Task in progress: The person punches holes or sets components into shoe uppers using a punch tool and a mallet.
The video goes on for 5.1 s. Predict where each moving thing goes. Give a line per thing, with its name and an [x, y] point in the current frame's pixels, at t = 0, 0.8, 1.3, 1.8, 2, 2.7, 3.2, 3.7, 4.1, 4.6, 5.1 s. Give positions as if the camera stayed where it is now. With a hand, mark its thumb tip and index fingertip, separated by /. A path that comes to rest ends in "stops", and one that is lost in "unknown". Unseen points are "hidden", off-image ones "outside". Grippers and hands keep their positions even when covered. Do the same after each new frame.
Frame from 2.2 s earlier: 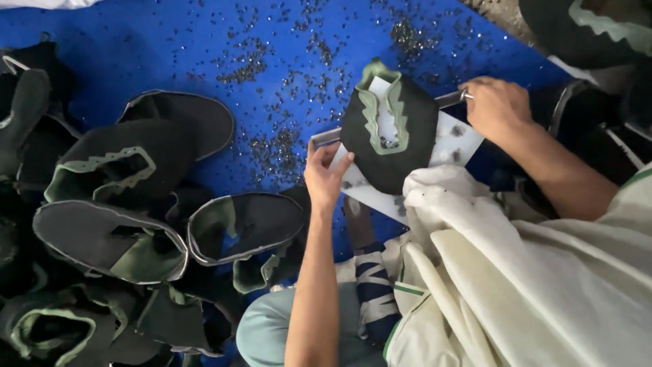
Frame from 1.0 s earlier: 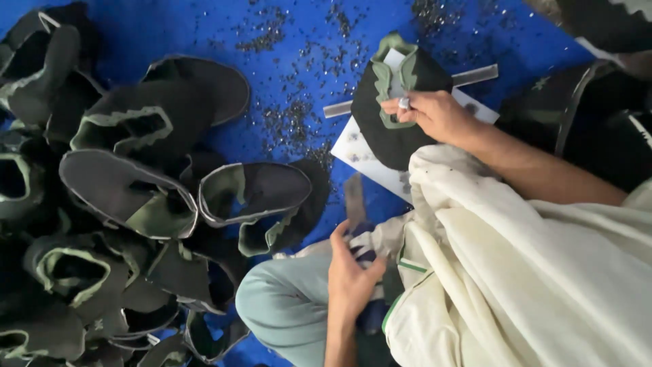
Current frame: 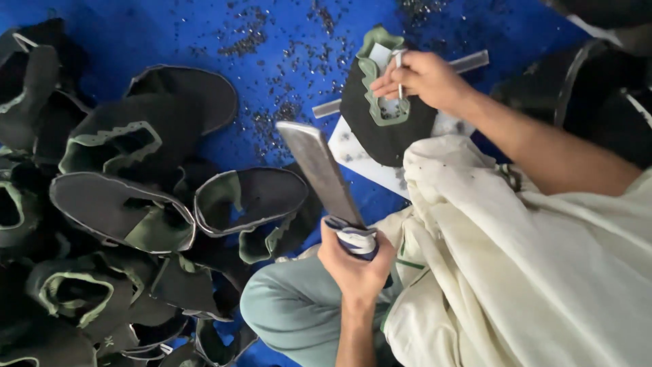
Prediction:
thin metal hole punch: [399, 75] [394, 52] [395, 66] [384, 62] [397, 24] [379, 53] [366, 117] [362, 90] [364, 62] [365, 44] [364, 31]
flat metal bar mallet with cloth-wrapped handle: [328, 189] [310, 155] [359, 139] [361, 123] [273, 122] [300, 176] [300, 217] [282, 314] [206, 333] [186, 181] [293, 138]
left hand: [380, 232]/[357, 232] [373, 208]/[346, 201] [392, 188]/[368, 179] [391, 176]/[363, 159] [366, 187]/[337, 183] [366, 211]/[341, 213] [377, 200]/[354, 201] [350, 223]/[327, 216] [351, 220]/[312, 226] [353, 199]/[323, 202] [359, 187]/[334, 187]
right hand: [397, 71]/[394, 80] [392, 49]/[386, 60] [386, 68]/[384, 70] [386, 60]/[378, 60] [393, 21]/[387, 33] [375, 53]/[371, 54] [366, 110]/[360, 107] [359, 97]/[355, 99] [356, 61]/[354, 71] [359, 43]/[354, 54] [357, 26]/[352, 36]

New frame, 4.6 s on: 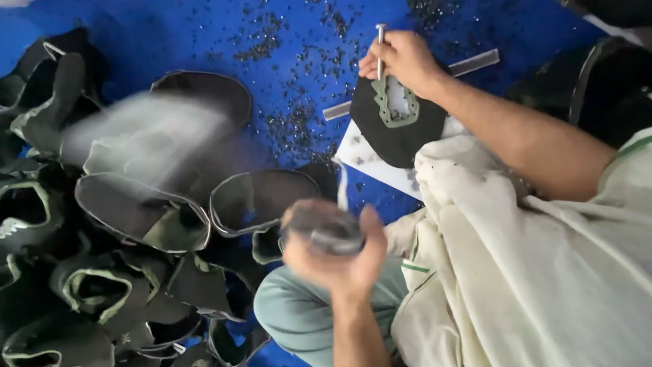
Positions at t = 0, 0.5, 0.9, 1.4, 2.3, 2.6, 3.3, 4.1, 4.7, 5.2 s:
black shoe upper with green trim: [397, 104] [397, 104] [397, 104] [397, 104] outside hidden hidden hidden hidden hidden
black shoe upper with green trim: hidden hidden hidden hidden hidden [398, 166] [389, 107] [396, 107] stops
thin metal hole punch: [380, 52] [379, 39] [421, 43] [474, 48] outside [435, 111] [415, 106] [398, 101] [396, 115] [403, 85]
flat metal bar mallet with cloth-wrapped handle: [234, 183] [324, 144] [373, 110] [381, 223] [367, 249] [367, 249] [367, 249] [367, 249] [225, 329] [316, 179]
left hand: [372, 204]/[342, 206] [376, 192]/[351, 192] [384, 175]/[364, 167] [388, 236]/[355, 223] [345, 173]/[313, 153] [374, 187]/[366, 163] [378, 167]/[392, 141] [400, 251]/[364, 212] [368, 303]/[304, 249] [376, 226]/[354, 227]
right hand: [374, 51]/[369, 62] [372, 34]/[367, 44] [370, 73]/[365, 66] [465, 42]/[454, 39] [537, 19]/[543, 10] [421, 135]/[403, 122] [447, 133]/[415, 116] [393, 107]/[390, 109] [395, 121]/[380, 117] [399, 83]/[391, 88]

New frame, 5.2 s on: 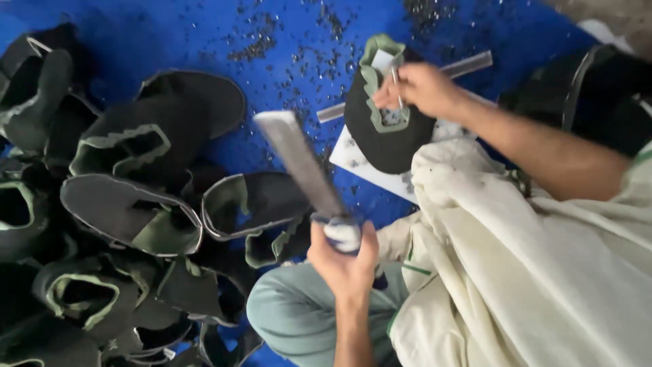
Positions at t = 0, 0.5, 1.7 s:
thin metal hole punch: [397, 86] [398, 94] [404, 34]
flat metal bar mallet with cloth-wrapped handle: [311, 178] [378, 148] [333, 138]
left hand: [371, 226]/[348, 227] [401, 196]/[380, 188] [387, 188]/[362, 182]
right hand: [394, 83]/[386, 88] [398, 96]/[389, 97] [399, 35]/[394, 43]

